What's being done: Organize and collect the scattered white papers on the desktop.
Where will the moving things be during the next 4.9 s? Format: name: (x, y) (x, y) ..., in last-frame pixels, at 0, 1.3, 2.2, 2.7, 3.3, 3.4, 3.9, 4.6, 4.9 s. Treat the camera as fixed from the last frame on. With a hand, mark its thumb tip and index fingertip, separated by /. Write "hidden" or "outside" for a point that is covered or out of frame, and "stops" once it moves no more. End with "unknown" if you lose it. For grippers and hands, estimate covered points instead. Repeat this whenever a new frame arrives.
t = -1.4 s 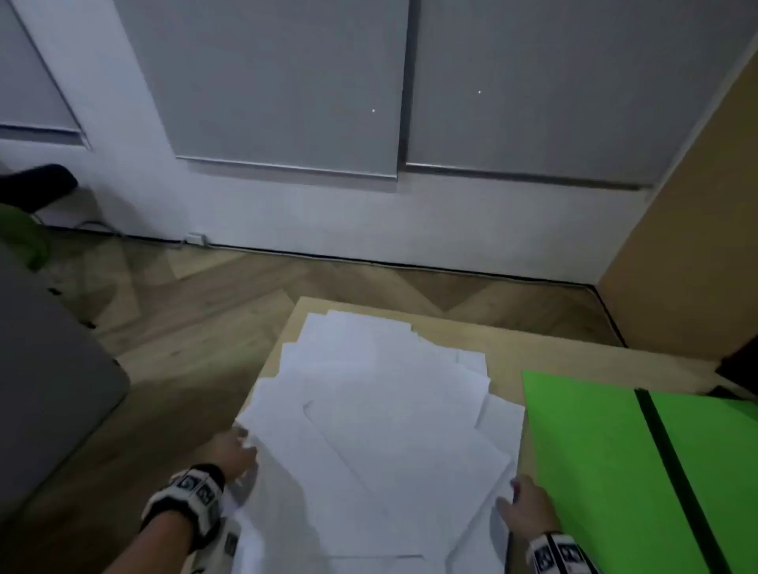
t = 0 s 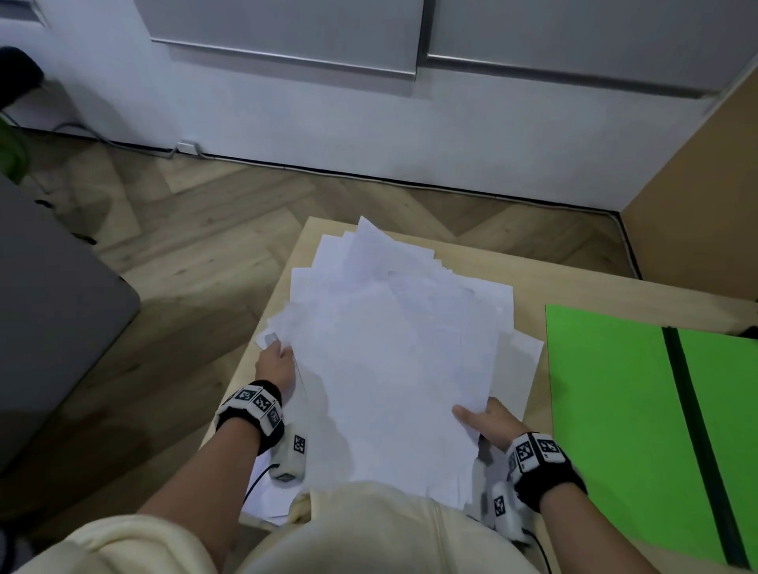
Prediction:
stack of white papers: (391, 373) (398, 367) (393, 363) (391, 367) (378, 367) (371, 370) (364, 367) (384, 373) (394, 371)
left hand: (285, 351)/(291, 357) (298, 357)/(284, 359) (336, 359)/(317, 370) (341, 351)/(315, 357) (303, 372)/(296, 371) (292, 370)/(277, 371) (284, 374)/(279, 367) (326, 366)/(319, 369) (328, 320)/(325, 337)
right hand: (452, 405)/(453, 408) (482, 396)/(486, 394) (459, 389)/(467, 388) (494, 388)/(501, 364) (501, 378)/(502, 372) (518, 375)/(521, 376) (570, 300)/(587, 291) (523, 207)/(546, 199) (470, 334)/(471, 326)

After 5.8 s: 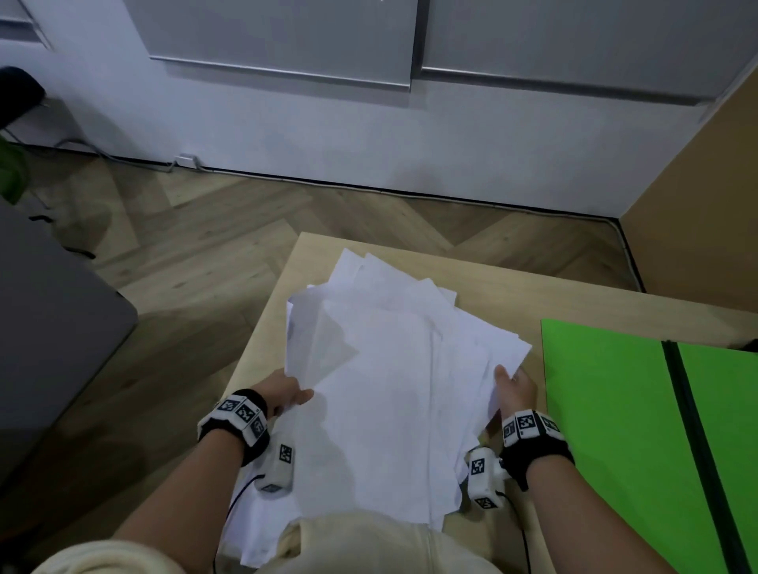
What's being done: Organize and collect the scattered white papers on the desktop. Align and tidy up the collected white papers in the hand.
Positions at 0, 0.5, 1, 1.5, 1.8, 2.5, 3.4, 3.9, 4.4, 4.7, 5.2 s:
stack of white papers: (381, 396) (379, 393) (383, 393) (381, 398) (385, 397) (378, 379) (423, 198) (447, 186) (438, 243) (444, 248) (441, 239)
left hand: (314, 394)/(301, 398) (292, 351)/(303, 353) (328, 373)/(320, 365) (310, 387)/(310, 373) (307, 388)/(307, 376) (306, 397)/(300, 379) (339, 278)/(333, 281) (353, 263)/(348, 249) (357, 295)/(348, 269) (360, 286)/(351, 277) (363, 276)/(352, 263)
right hand: (499, 372)/(495, 373) (487, 346)/(477, 333) (485, 386)/(490, 388) (501, 400)/(498, 401) (515, 405)/(530, 404) (460, 375)/(483, 382) (498, 290)/(502, 299) (484, 268)/(517, 248) (492, 293)/(499, 283) (496, 294)/(499, 291) (492, 260)/(517, 252)

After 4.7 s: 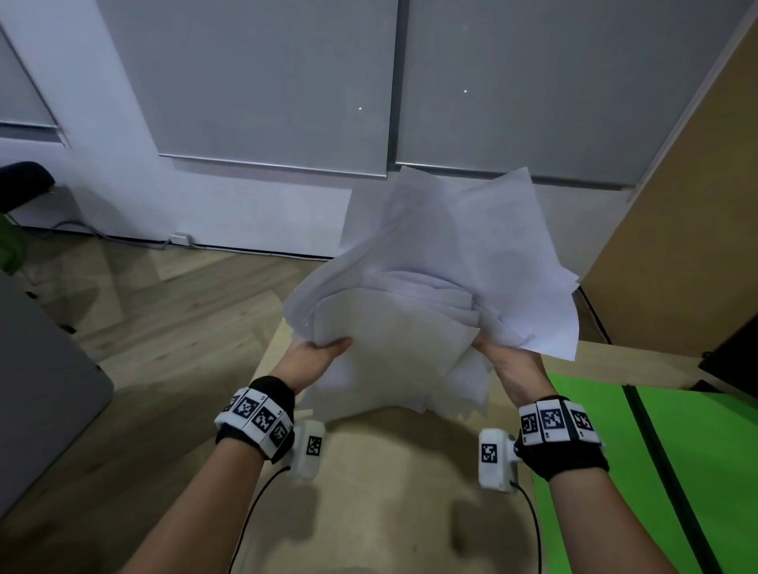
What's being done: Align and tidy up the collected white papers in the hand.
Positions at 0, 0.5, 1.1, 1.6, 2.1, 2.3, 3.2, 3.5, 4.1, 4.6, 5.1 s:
stack of white papers: (420, 302) (417, 294) (419, 312) (430, 307) (432, 316) (431, 321) (403, 322) (425, 266) (448, 305) (454, 310) (418, 366)
left hand: (351, 337)/(342, 331) (354, 327)/(344, 318) (319, 294)/(339, 292) (313, 304)/(322, 303) (330, 363)/(336, 329) (347, 373)/(357, 329) (337, 337)/(339, 323) (343, 322)/(344, 302) (358, 328)/(354, 297) (356, 300)/(352, 273) (327, 305)/(330, 297)
right hand: (465, 337)/(467, 335) (458, 309)/(479, 303) (473, 318)/(486, 317) (483, 317)/(490, 322) (490, 317)/(495, 314) (489, 324)/(493, 314) (439, 352)/(452, 347) (480, 311)/(476, 312) (478, 333)/(493, 329) (512, 313)/(522, 341) (489, 350)/(488, 349)

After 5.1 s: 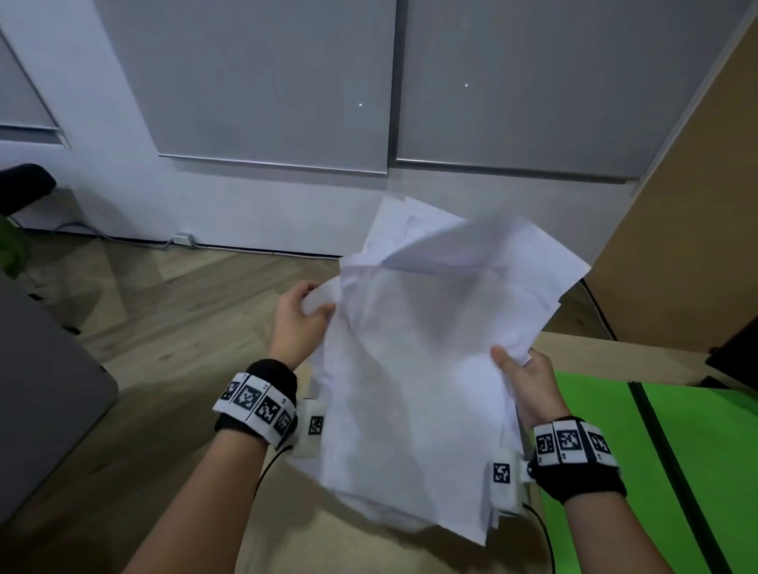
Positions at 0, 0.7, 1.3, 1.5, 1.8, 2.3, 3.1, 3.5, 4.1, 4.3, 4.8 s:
stack of white papers: (420, 367) (402, 466) (401, 447) (399, 452) (393, 452) (393, 452) (414, 349) (424, 316) (427, 301) (417, 346) (424, 348)
left hand: (328, 306)/(330, 298) (358, 387)/(361, 388) (330, 329)/(333, 317) (318, 369)/(298, 352) (303, 421)/(275, 407) (313, 421)/(317, 428) (367, 375)/(355, 351) (371, 361)/(364, 331) (394, 282)/(389, 273) (372, 287)/(373, 284) (380, 270)/(362, 314)
right hand: (492, 350)/(491, 348) (449, 452)/(470, 467) (452, 459)/(479, 451) (451, 468)/(485, 458) (465, 474)/(479, 475) (438, 454)/(471, 453) (472, 389)/(474, 374) (472, 356)/(477, 345) (471, 312)/(482, 295) (457, 333)/(463, 320) (501, 301)/(494, 300)

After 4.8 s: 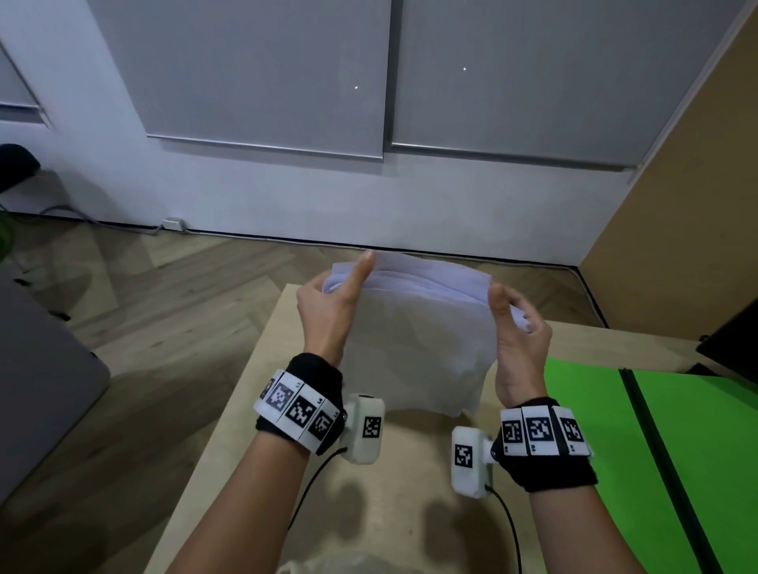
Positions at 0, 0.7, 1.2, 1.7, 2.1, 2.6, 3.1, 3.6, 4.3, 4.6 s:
stack of white papers: (417, 334) (420, 337) (408, 344) (410, 362) (403, 319) (393, 367) (392, 366) (390, 345) (391, 369) (386, 366)
left hand: (372, 254)/(354, 299) (381, 252)/(365, 277) (383, 293)/(376, 287) (358, 332)/(338, 326) (306, 325)/(293, 312) (320, 347)/(308, 347) (303, 318)/(283, 330) (309, 316)/(299, 316) (303, 321)/(288, 343) (312, 319)/(300, 330)
right hand: (495, 287)/(488, 285) (476, 283)/(473, 275) (448, 316)/(462, 307) (474, 314)/(477, 327) (503, 306)/(499, 306) (468, 359)/(469, 358) (487, 345)/(488, 346) (463, 354)/(466, 351) (482, 348)/(474, 352) (450, 367)/(458, 352)

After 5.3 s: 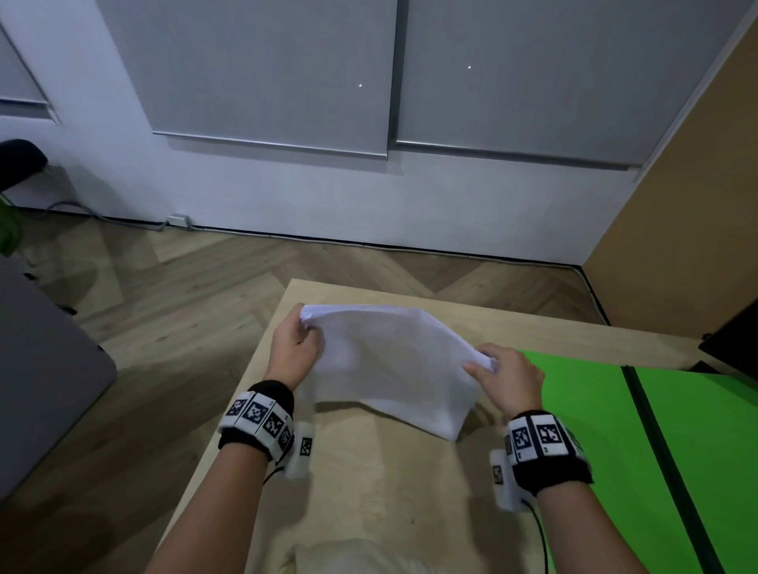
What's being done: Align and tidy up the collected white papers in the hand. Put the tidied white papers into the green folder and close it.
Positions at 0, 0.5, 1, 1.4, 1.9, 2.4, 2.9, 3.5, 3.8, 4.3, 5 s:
stack of white papers: (393, 365) (401, 363) (397, 366) (391, 350) (390, 345) (378, 351) (403, 310) (392, 338) (395, 336) (405, 344) (521, 428)
left hand: (312, 332)/(323, 321) (348, 305)/(334, 304) (367, 343)/(367, 319) (363, 314)/(366, 297) (360, 332)/(355, 317) (347, 382)/(345, 362) (364, 319)/(364, 300) (334, 266)/(351, 310) (353, 274)/(361, 303) (369, 341)/(371, 333) (458, 378)/(469, 387)
right hand: (466, 365)/(473, 362) (446, 344)/(447, 358) (440, 337)/(436, 326) (436, 306)/(431, 300) (427, 328)/(432, 313) (413, 375)/(415, 354) (440, 326)/(438, 317) (469, 279)/(453, 311) (445, 293)/(435, 296) (438, 326)/(446, 327) (567, 415)/(561, 411)

